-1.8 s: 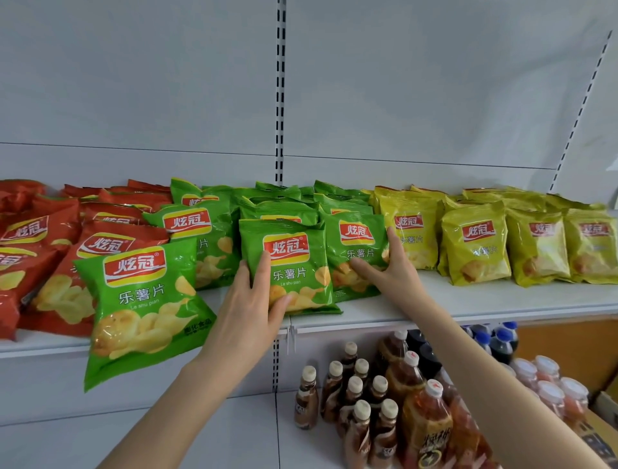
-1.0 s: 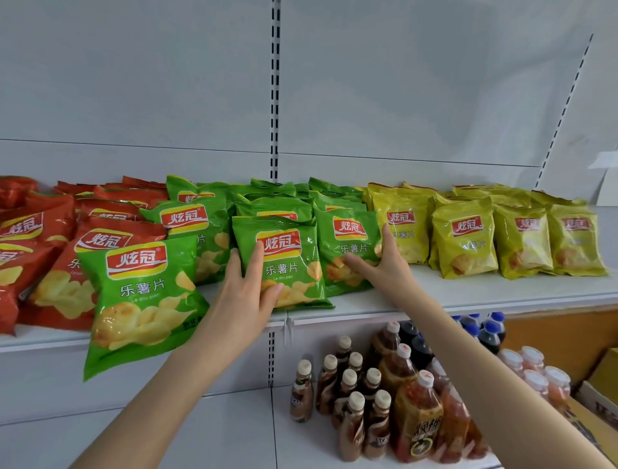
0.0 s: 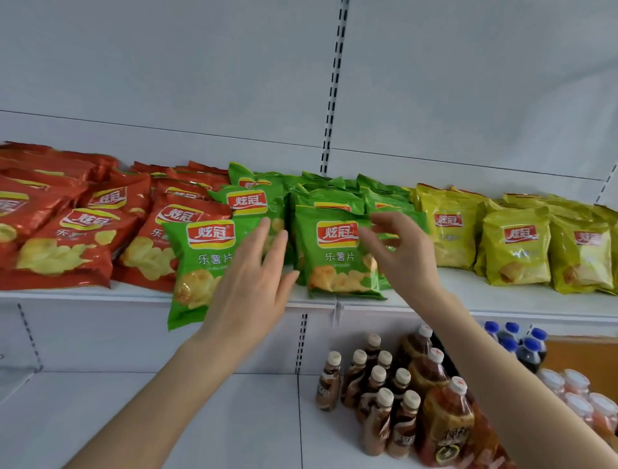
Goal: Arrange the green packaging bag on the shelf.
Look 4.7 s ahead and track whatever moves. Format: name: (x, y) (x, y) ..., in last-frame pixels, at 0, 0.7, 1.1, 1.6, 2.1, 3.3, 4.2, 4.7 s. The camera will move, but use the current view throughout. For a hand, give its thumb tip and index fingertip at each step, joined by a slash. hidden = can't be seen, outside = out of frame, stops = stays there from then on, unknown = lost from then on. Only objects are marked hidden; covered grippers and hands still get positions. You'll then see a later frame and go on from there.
green chip bag: (205, 269) (236, 240) (242, 242) (247, 243) (248, 248) (245, 239) (246, 241) (239, 242)
green chip bag: (338, 251) (338, 251) (338, 251) (338, 251) (338, 251) (321, 243) (321, 248) (325, 247)
green chip bag: (401, 237) (401, 237) (401, 237) (401, 237) (401, 237) (401, 237) (401, 237) (391, 259)
left hand: (292, 274)/(273, 241) (223, 248)/(197, 186) (226, 246)/(209, 192) (237, 218)/(231, 199) (254, 222)/(238, 187) (259, 252)/(269, 208) (250, 275)/(259, 238) (303, 286)/(309, 256)
right hand: (358, 229)/(367, 217) (264, 231)/(281, 205) (256, 259)/(270, 219) (274, 281)/(268, 242) (263, 270)/(268, 246) (297, 242)/(325, 210) (301, 241)/(325, 215) (380, 233)/(392, 219)

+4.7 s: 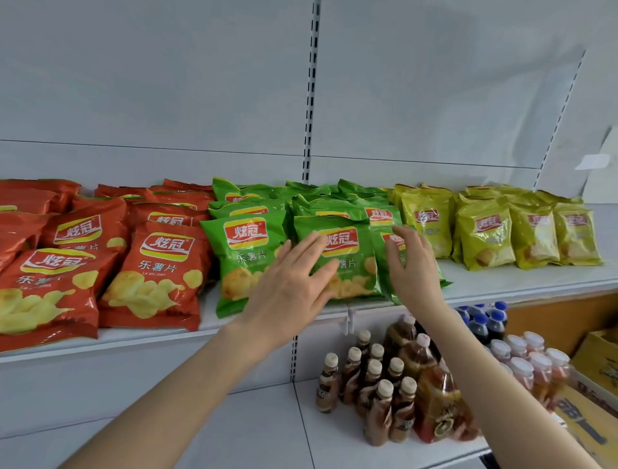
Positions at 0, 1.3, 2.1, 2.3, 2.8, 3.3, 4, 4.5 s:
green chip bag: (249, 261) (249, 261) (254, 261) (254, 263) (255, 262) (255, 261) (255, 257) (164, 212)
green chip bag: (338, 257) (337, 256) (339, 259) (329, 256) (330, 257) (332, 259) (333, 257) (258, 252)
green chip bag: (398, 261) (396, 248) (412, 257) stops
left hand: (324, 299)/(325, 268) (346, 306)/(361, 276) (263, 304)/(268, 256) (259, 299)/(274, 256) (257, 306)/(274, 260) (259, 305)/(271, 260) (248, 269)/(241, 241) (159, 226)/(140, 195)
right hand: (388, 238)/(395, 222) (387, 243)/(422, 224) (338, 289)/(338, 254) (329, 291)/(331, 250) (326, 291)/(334, 255) (332, 277)/(339, 250) (354, 247)/(366, 222) (280, 241)/(286, 215)

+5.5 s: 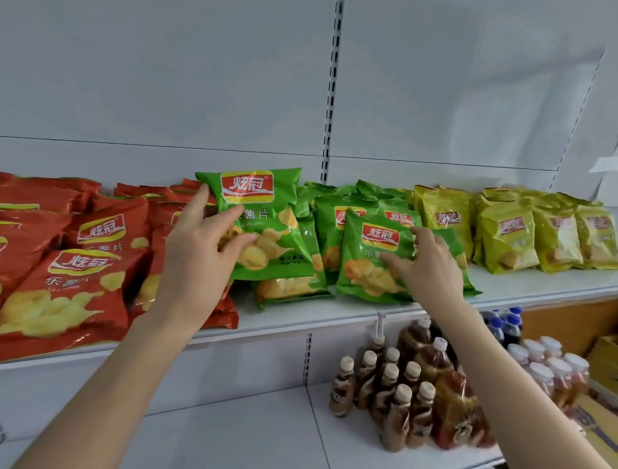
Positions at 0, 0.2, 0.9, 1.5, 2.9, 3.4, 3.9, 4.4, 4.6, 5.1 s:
green chip bag: (257, 222) (272, 221) (344, 239) (481, 220) (416, 244) (409, 246) (418, 247) (409, 243) (411, 243) (416, 244)
green chip bag: (377, 257) (381, 264) (422, 250) (422, 250) (422, 250) (409, 247) (405, 247) (380, 242) (384, 242) (376, 246)
left hand: (248, 239)/(235, 207) (264, 237)/(249, 208) (337, 255)/(320, 230) (444, 271)/(415, 217) (406, 277)/(418, 238) (410, 271)/(391, 233) (410, 279)/(396, 230) (389, 273)/(373, 234) (386, 264)/(378, 230) (382, 267)/(369, 232)
right hand: (380, 251)/(414, 226) (375, 255)/(400, 220) (381, 211)/(375, 198) (507, 206)/(505, 193) (429, 228)/(431, 215) (428, 230)/(448, 207) (412, 237)/(405, 216) (382, 271)/(383, 221) (387, 266)/(387, 219) (395, 259)/(394, 222)

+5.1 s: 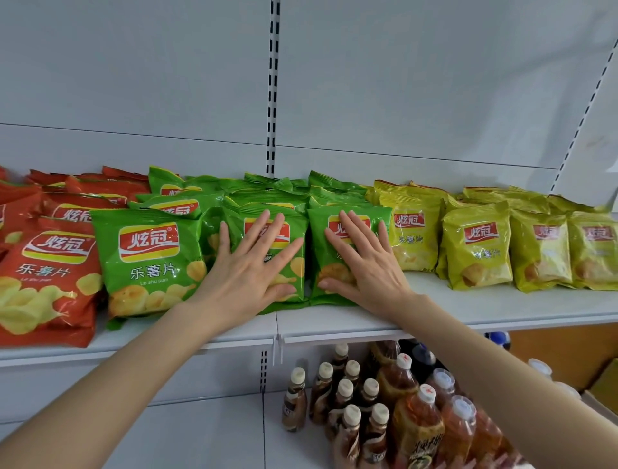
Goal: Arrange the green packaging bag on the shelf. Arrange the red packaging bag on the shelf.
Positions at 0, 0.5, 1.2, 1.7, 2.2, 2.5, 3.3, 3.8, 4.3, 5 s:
green chip bag: (349, 253) (353, 255) (353, 258) (359, 263) (359, 263) (359, 263) (348, 254) (353, 261) (354, 263) (363, 268)
green chip bag: (152, 263) (152, 263) (152, 263) (159, 260) (177, 257) (175, 257) (172, 257) (173, 258) (173, 260) (171, 271)
left hand: (299, 279)/(295, 236) (299, 270)/(300, 232) (289, 276)/(287, 240) (195, 299)/(194, 258) (211, 295)/(214, 258) (207, 295)/(207, 260) (233, 313)/(245, 273) (251, 296)/(248, 274) (268, 296)/(261, 275) (250, 337)/(243, 320)
right hand: (317, 271)/(327, 225) (323, 270)/(332, 225) (327, 270)/(332, 230) (277, 299)/(272, 264) (274, 297)/(268, 262) (274, 290)/(270, 259) (335, 289)/(337, 245) (340, 287)/(341, 243) (349, 292)/(348, 250) (310, 243)/(309, 240)

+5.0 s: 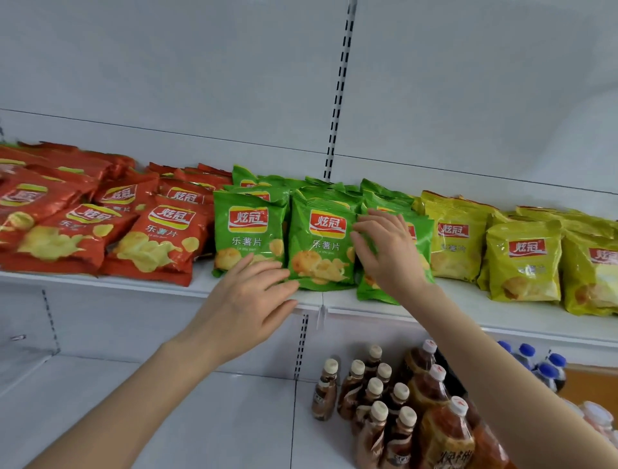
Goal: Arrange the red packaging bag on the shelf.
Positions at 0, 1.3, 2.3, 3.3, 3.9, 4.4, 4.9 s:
green chip bag: (396, 256) (311, 233) stops
red chip bag: (160, 239) (121, 234) (164, 223) (173, 224) (167, 222) (154, 223) (136, 216)
red chip bag: (72, 236) (53, 235) (62, 207) (81, 215) (73, 208) (57, 209) (42, 205)
left hand: (298, 295)/(292, 287) (48, 284)/(67, 244) (104, 243)/(124, 203) (145, 256)/(162, 224) (136, 242)/(162, 228) (140, 253)/(159, 214) (137, 238)/(157, 202)
right hand: (352, 232)/(351, 233) (69, 229)/(123, 208) (140, 226)/(174, 206) (202, 155)/(208, 157) (192, 167)/(204, 171) (177, 169)/(184, 169) (184, 134)/(195, 134)

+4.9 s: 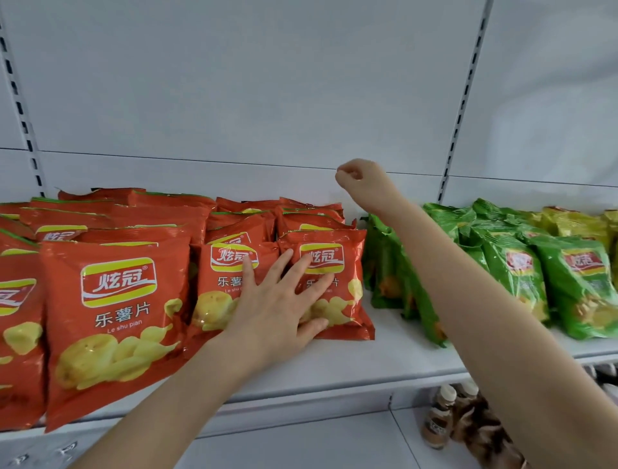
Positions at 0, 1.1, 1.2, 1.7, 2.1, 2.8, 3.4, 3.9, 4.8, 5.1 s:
red chip bag: (326, 282) (328, 284) (329, 290) (330, 300) (330, 300) (330, 300) (339, 302) (308, 280) (313, 284) (323, 275)
red chip bag: (230, 290) (232, 290) (229, 291) (252, 319) (248, 311) (240, 277) (238, 280) (232, 289) (230, 291) (240, 286)
red chip bag: (237, 233) (237, 233) (237, 233) (229, 249) (226, 245) (225, 221) (232, 230) stops
left hand: (328, 309)/(336, 259) (327, 304)/(332, 267) (317, 312)/(310, 289) (264, 319)/(246, 291) (245, 326)/(227, 302) (246, 314)/(254, 283) (258, 310)/(256, 277) (271, 324)/(295, 287) (277, 323)/(296, 284) (258, 299)/(271, 265)
right hand: (336, 170)/(335, 167) (310, 213)/(306, 219) (310, 222)/(311, 233) (260, 238)/(267, 243) (240, 250)/(254, 251) (240, 210)/(245, 212) (324, 263)/(343, 239) (296, 238)/(316, 219) (282, 305)/(302, 255) (307, 323)/(314, 257)

